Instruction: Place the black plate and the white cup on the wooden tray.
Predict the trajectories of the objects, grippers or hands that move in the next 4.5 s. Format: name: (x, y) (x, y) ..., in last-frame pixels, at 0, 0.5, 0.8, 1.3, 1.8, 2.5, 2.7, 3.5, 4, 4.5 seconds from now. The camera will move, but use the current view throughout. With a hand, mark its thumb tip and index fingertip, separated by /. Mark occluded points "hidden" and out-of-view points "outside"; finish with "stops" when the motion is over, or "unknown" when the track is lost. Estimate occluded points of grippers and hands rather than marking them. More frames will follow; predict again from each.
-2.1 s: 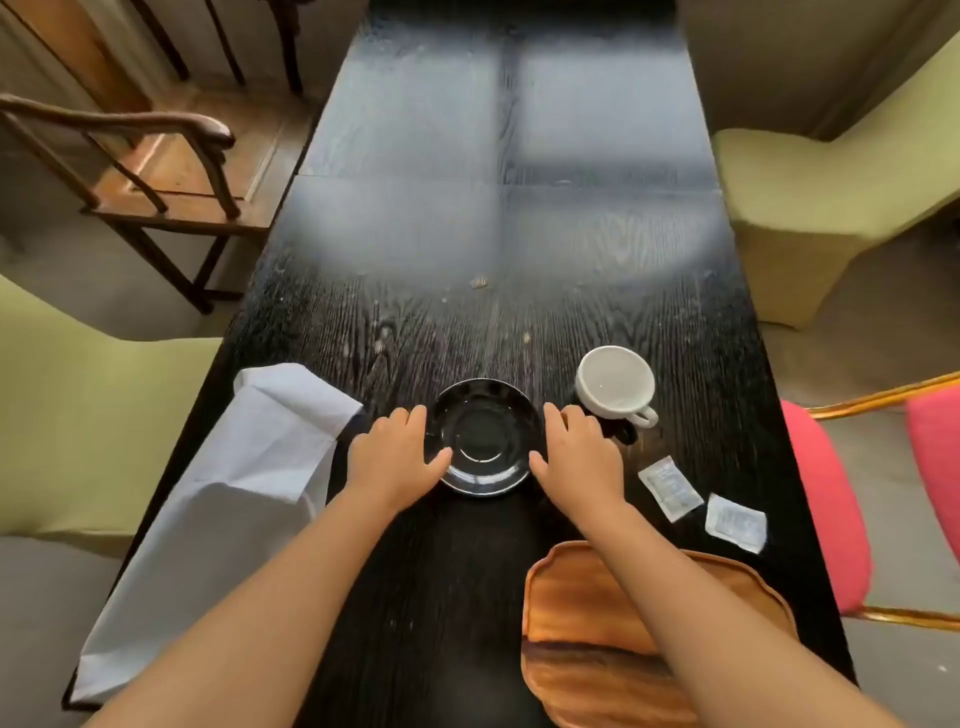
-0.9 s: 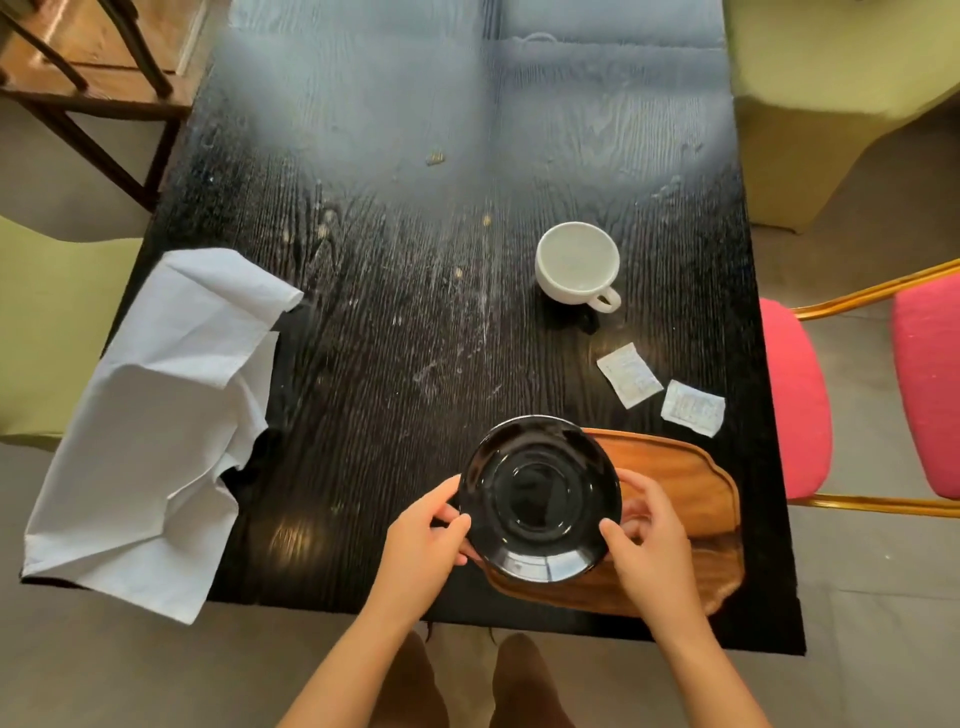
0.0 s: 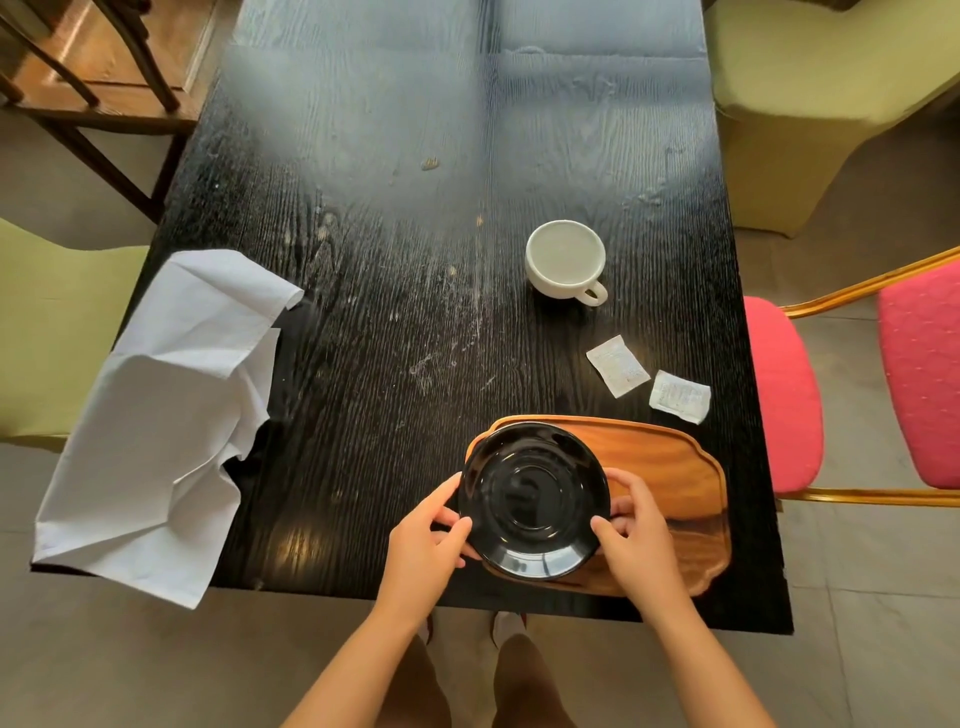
white cup: (566, 260) (566, 260) (566, 260) (546, 292) (539, 304) (540, 456) (535, 485) (533, 495) stops
left hand: (465, 519)/(457, 467) (470, 425)/(465, 412) (521, 320)/(546, 254) (539, 351)/(554, 313) (527, 342)/(516, 277) (529, 507)/(517, 413) (530, 532)/(512, 441) (523, 542)/(505, 448) stops
right hand: (592, 518)/(598, 470) (614, 395)/(615, 382) (599, 320)/(601, 264) (592, 317)/(584, 298) (552, 341)/(566, 287) (551, 510)/(574, 424) (547, 541)/(568, 457) (546, 548)/(568, 467) (555, 549)/(573, 469) (579, 533)/(576, 481)

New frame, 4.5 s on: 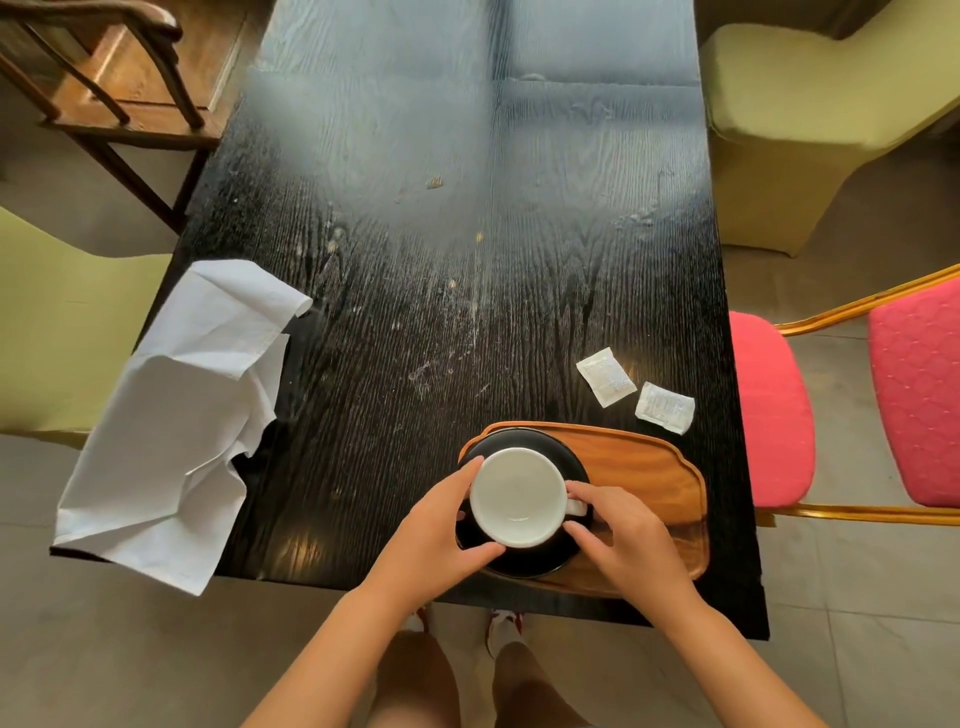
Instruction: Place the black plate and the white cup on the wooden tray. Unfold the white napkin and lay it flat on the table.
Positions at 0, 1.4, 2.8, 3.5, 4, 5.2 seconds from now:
white cloth napkin: (183, 413) (228, 421) (165, 280) (208, 296) (238, 193) (331, 325)
left hand: (505, 544)/(488, 450) (97, 462)/(67, 387) outside outside outside (154, 456)/(178, 434)
right hand: (562, 532)/(560, 482) (181, 426)/(166, 358) (54, 154)/(58, 161) (57, 2)/(74, 35) outside (377, 482)/(379, 456)

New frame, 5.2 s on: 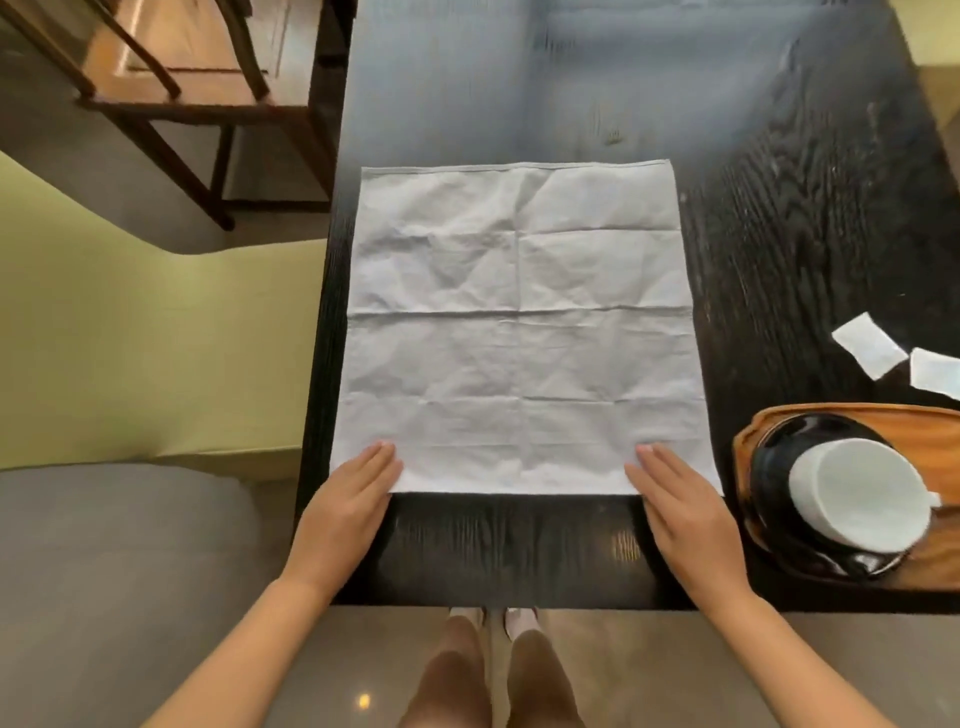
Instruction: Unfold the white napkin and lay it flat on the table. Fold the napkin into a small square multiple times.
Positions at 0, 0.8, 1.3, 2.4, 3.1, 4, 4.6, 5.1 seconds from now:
white cloth napkin: (519, 318) (520, 382) (522, 382) (519, 384) (521, 375) (519, 412) (527, 447) (514, 414)
left hand: (385, 488)/(394, 459) (535, 497)/(530, 441) (421, 442)/(379, 392) (471, 281)/(459, 231) (472, 503)/(465, 444) (423, 585)/(434, 575) (405, 443)/(418, 455) (406, 335)/(407, 337)
right hand: (644, 492)/(635, 463) (558, 497)/(565, 440) (604, 454)/(632, 403) (569, 264)/(581, 220) (590, 455)/(589, 411) (661, 610)/(652, 592) (660, 436)/(663, 441) (615, 312)/(613, 314)

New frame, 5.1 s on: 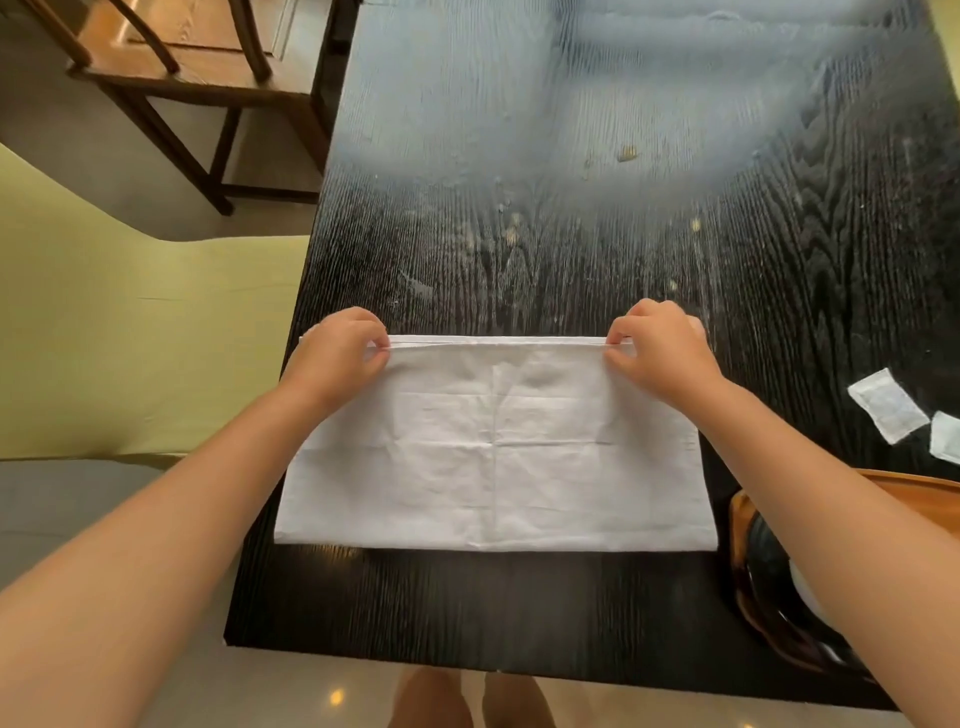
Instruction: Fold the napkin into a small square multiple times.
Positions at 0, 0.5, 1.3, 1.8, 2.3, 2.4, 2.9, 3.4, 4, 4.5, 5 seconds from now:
white cloth napkin: (495, 443) (495, 431) (488, 510) (487, 509) (493, 511) (491, 509) (490, 512) (483, 512) (509, 519) (486, 524) (407, 515)
left hand: (382, 350)/(384, 352) (386, 330)/(389, 325) (434, 410)/(433, 355) (350, 452)/(339, 393) (485, 559)/(491, 502) (469, 566)/(469, 497) (377, 556)/(356, 490) (549, 610)/(536, 529) (591, 593)/(557, 514) (583, 407)/(579, 423) (326, 464)/(336, 457)
right hand: (613, 343)/(610, 344) (620, 331)/(614, 328) (558, 423)/(568, 368) (621, 461)/(647, 406) (506, 573)/(519, 507) (530, 576)/(544, 510) (622, 594)/(640, 532) (689, 651)/(712, 608) (715, 608)/(719, 618) (542, 581)/(548, 589) (316, 637)/(316, 625)

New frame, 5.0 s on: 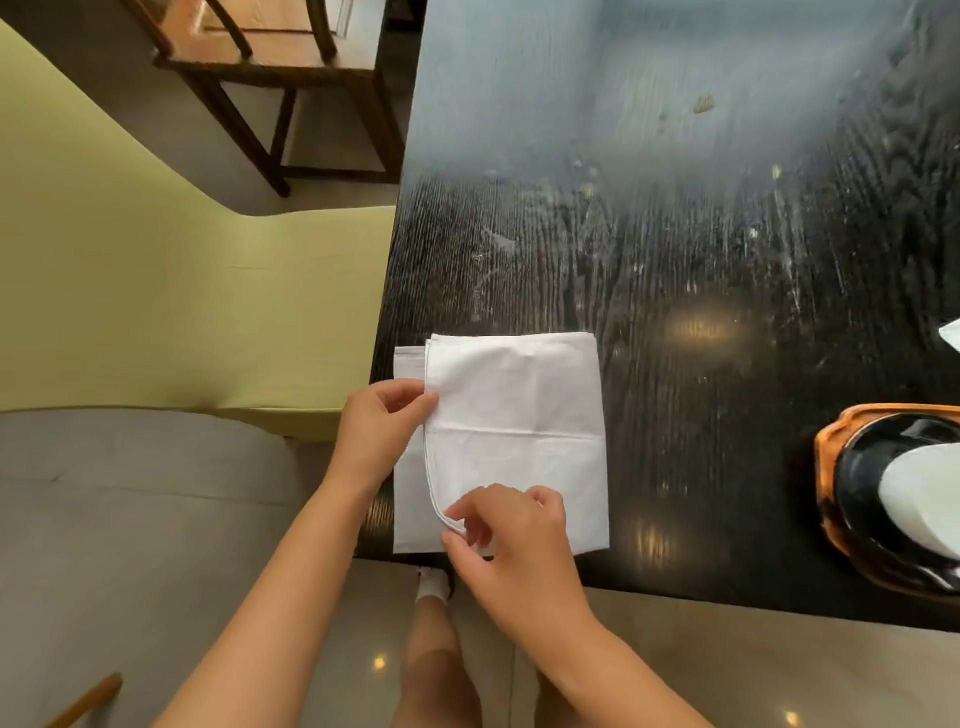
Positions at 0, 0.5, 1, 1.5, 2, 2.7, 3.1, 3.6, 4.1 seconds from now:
white cloth napkin: (510, 438) (483, 443) (483, 444) (578, 454) (591, 451) stops
left hand: (435, 394)/(444, 387) (394, 410)/(402, 405) (383, 409)/(394, 420) (488, 405)/(489, 410) (497, 407)/(484, 381) (577, 418)/(572, 360) (577, 419)/(572, 359) (609, 511)/(615, 455) (532, 497)/(533, 436)
right hand: (446, 531)/(445, 522) (402, 542)/(401, 536) (556, 450)/(589, 412) (667, 451)/(671, 454) (684, 426)/(716, 392) (664, 404)/(691, 354) (618, 500)/(639, 443) (655, 501)/(671, 449) (657, 435)/(678, 390)

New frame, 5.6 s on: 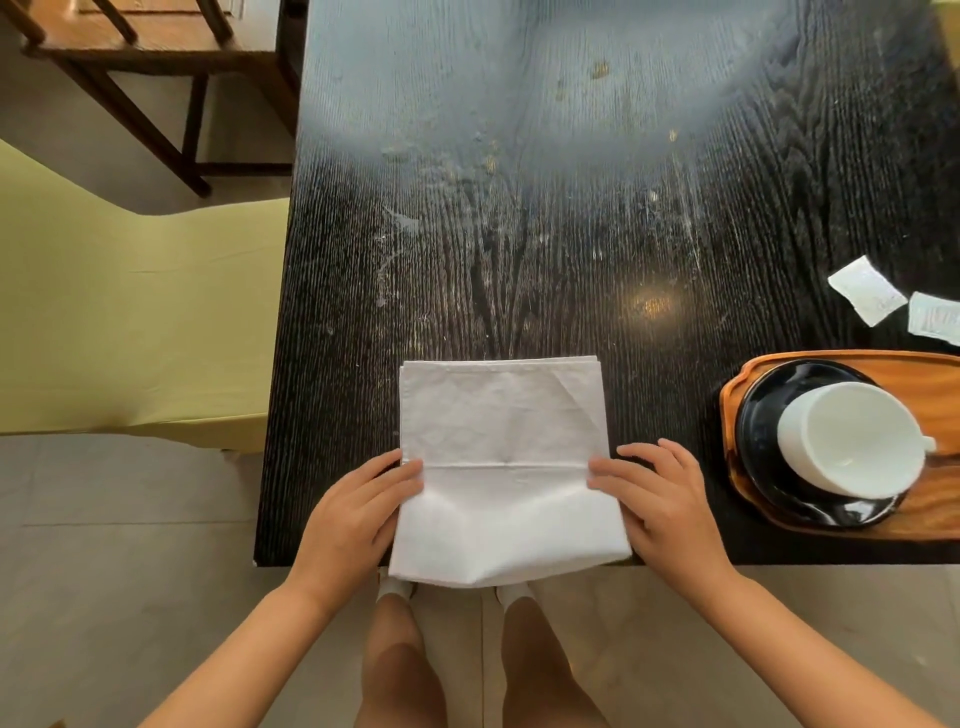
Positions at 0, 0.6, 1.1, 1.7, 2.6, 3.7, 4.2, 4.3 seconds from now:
white cloth napkin: (506, 467) (505, 414) (503, 414) (505, 414) (491, 427) (488, 418) stops
left hand: (412, 499)/(420, 479) (406, 438)/(409, 439) (410, 428)/(398, 427) (489, 413)/(477, 358) (537, 405)/(532, 340) (439, 495)/(462, 447) (447, 461)/(464, 431) (446, 463)/(464, 436)
right hand: (608, 492)/(590, 479) (605, 423)/(599, 440) (599, 420)/(605, 427) (526, 417)/(530, 357) (513, 532)/(545, 477) (526, 495)/(522, 494) (541, 466)/(530, 436) (534, 449)/(528, 429)

